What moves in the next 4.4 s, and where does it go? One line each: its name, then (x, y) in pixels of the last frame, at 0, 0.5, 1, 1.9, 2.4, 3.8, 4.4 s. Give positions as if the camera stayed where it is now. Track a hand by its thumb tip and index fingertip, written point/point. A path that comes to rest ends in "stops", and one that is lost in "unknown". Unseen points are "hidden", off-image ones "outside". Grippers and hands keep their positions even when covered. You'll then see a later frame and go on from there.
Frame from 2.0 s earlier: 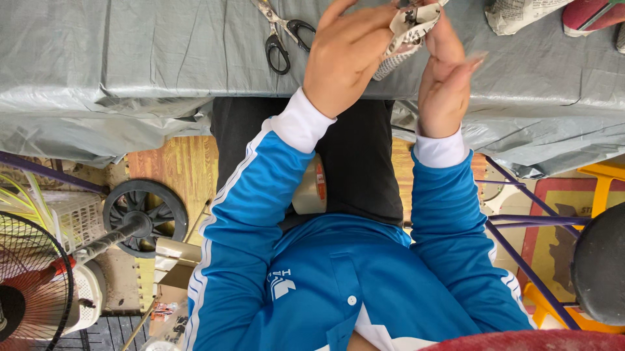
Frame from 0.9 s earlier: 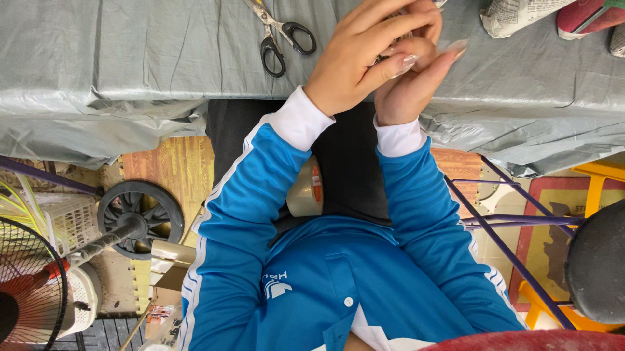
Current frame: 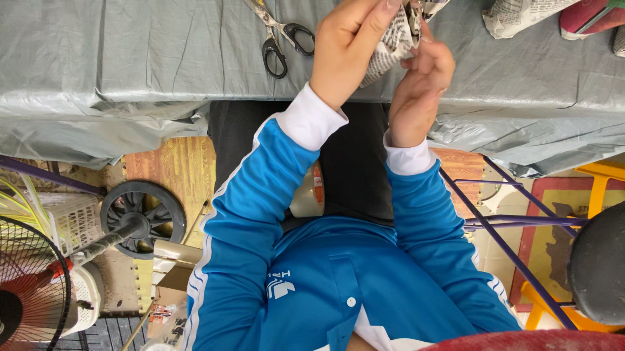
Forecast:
small newspaper-wrapped bundle: (393, 41) (394, 32) (394, 32) (392, 54) (394, 53) (367, 56) (379, 66)
left hand: (388, 7)/(393, 5) (375, 57)/(366, 14) (383, 51)/(385, 15) (388, 29)/(388, 7) (409, 75)/(384, 16) (384, 75)/(393, 50) (395, 84)/(394, 42)
right hand: (444, 86)/(429, 38) (408, 104)/(407, 60) (390, 95)/(398, 48) (405, 103)/(400, 37) (449, 77)/(408, 26) (423, 135)/(400, 79) (415, 68)/(421, 59)

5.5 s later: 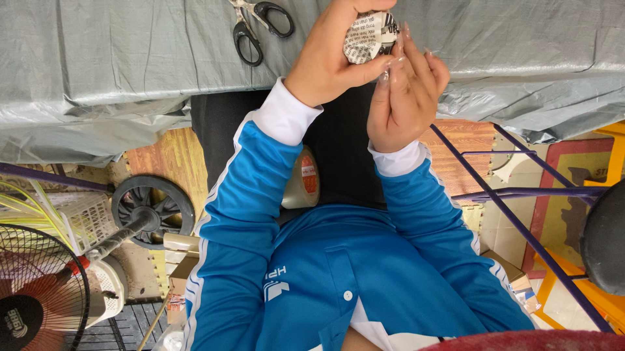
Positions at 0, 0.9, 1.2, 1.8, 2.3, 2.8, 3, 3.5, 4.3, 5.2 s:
small newspaper-wrapped bundle: (371, 38) (378, 35) (371, 39) (286, 31) (303, 25) (313, 24) (311, 23) (318, 18) (361, 33) (376, 42)
right hand: (387, 68)/(390, 45) (349, 81)/(374, 53) (354, 87)/(365, 59) (303, 74)/(323, 14) (320, 50)/(328, 6) (329, 46)/(335, 2) (331, 47)/(338, 1) (338, 44)/(326, 17) (346, 60)/(373, 21) (347, 68)/outside

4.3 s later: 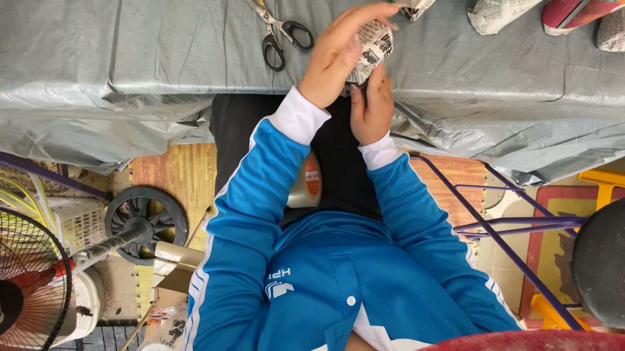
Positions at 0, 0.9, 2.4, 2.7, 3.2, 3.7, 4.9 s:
small newspaper-wrapped bundle: (369, 53) (381, 57) hidden hidden hidden (347, 54) (471, 48)
left hand: (365, 47)/(386, 13) (356, 54)/(368, 3) (453, 35)/(401, 1) (450, 28)/(400, 22) (442, 12)/(388, 20) (368, 9)/outside (331, 44)/(330, 36)
right hand: (353, 79)/(379, 48) (355, 82)/(382, 17) (334, 47)/(353, 21) (331, 47)/(349, 20) (325, 39)/(338, 9) (328, 75)/(358, 39) (470, 92)/(506, 64)

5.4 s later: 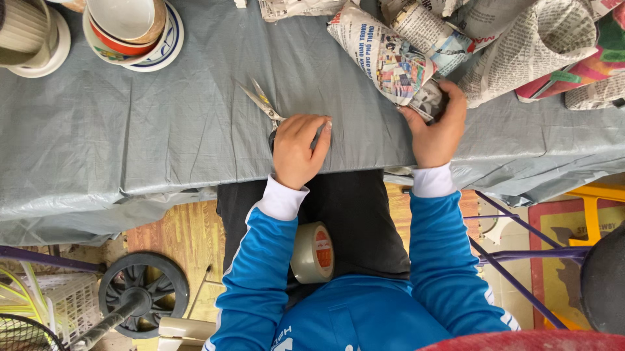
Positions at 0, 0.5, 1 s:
left hand: (328, 126)/(327, 121) (325, 129)/(328, 123) outside
right hand: (403, 111)/(445, 85) (381, 123)/(405, 96) (391, 103)/(396, 73)

